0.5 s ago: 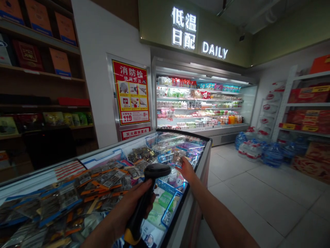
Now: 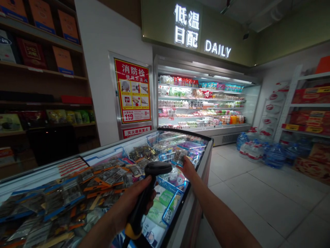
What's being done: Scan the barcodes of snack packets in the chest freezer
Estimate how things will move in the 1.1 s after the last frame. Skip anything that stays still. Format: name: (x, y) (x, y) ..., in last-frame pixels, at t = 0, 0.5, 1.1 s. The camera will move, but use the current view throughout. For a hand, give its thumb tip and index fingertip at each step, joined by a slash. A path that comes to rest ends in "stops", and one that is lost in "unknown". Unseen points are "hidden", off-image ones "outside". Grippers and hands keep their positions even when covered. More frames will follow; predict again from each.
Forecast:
black and yellow barcode scanner: (145, 196) (142, 199) (136, 195)
left hand: (153, 176)/(155, 187) (152, 178)/(153, 190) (146, 173)/(147, 186)

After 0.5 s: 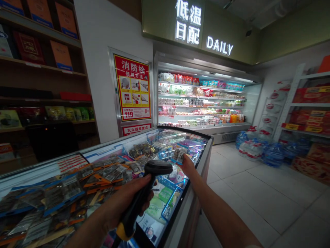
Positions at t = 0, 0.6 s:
black and yellow barcode scanner: (141, 196) (136, 191)
left hand: (152, 176)/(153, 187) (146, 170)/(147, 182)
right hand: (183, 152)/(179, 153) (180, 158)/(182, 158)

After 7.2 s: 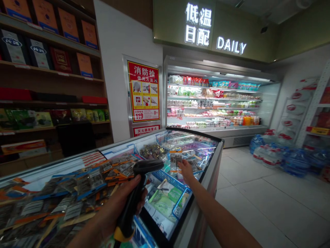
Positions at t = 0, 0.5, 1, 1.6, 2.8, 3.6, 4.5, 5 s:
black and yellow barcode scanner: (135, 196) (139, 192) (122, 188) (115, 193) (109, 201) (120, 203) (130, 201) (130, 199)
orange-edged snack packet: (176, 162) (175, 162) (181, 163) (187, 164) (187, 164) (187, 164) hidden hidden
orange-edged snack packet: hidden hidden hidden (150, 166) (160, 174) (170, 160) (169, 162) (172, 161)
left hand: (143, 175)/(147, 184) (146, 173)/(149, 182) (130, 170)/(134, 178) (124, 175)/(127, 184) (120, 180)/(122, 193) (129, 182)/(133, 194) (139, 180)/(144, 187) (138, 177)/(145, 184)

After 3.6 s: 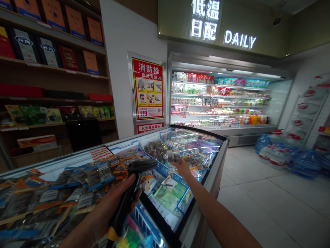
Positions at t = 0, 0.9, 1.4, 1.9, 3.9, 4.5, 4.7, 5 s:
black and yellow barcode scanner: (129, 195) (139, 194) (138, 192) (152, 183) (187, 173) (194, 174) (202, 172) (208, 172)
orange-edged snack packet: hidden hidden hidden hidden (164, 157) (164, 157) (168, 159) (173, 161)
left hand: (137, 175)/(140, 187) (147, 174)/(151, 181) (146, 171)/(152, 178) (156, 166)/(157, 176) (160, 166)/(157, 156) (161, 167)/(158, 156) unknown
right hand: (172, 162)/(172, 159) (173, 163)/(173, 160) (177, 163)/(179, 156) (178, 159)/(175, 159) (187, 159)/(182, 164) (193, 159)/(187, 163) (200, 159)/(195, 163) (207, 160)/(202, 163)

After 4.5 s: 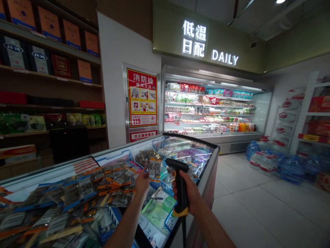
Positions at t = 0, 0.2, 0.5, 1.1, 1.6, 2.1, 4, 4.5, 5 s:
black and yellow barcode scanner: (181, 186) (189, 184) (195, 183) (193, 186) (186, 188) (192, 188) (174, 172) (161, 175) (165, 176)
orange-edged snack packet: (154, 168) (158, 169) (163, 171) hidden hidden hidden hidden hidden hidden
orange-edged snack packet: hidden hidden hidden hidden hidden hidden hidden (115, 174) (122, 167)
right hand: (180, 170)/(175, 174) (187, 169)/(183, 174) (195, 170)/(190, 174) (191, 173)/(187, 178) (184, 174)/(181, 180) (190, 173)/(185, 178) (173, 161)/(172, 167) (161, 166)/(158, 171) (168, 167)/(163, 169)

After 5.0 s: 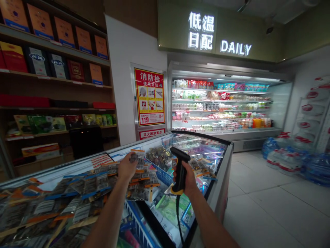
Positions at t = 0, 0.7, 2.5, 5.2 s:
black and yellow barcode scanner: (180, 170) (176, 181) (184, 177) (190, 176)
orange-edged snack packet: (136, 162) (144, 154) hidden hidden
right hand: (182, 161)/(177, 163) (175, 165)/(169, 174) (184, 170)/(178, 169) (189, 168)/(187, 174)

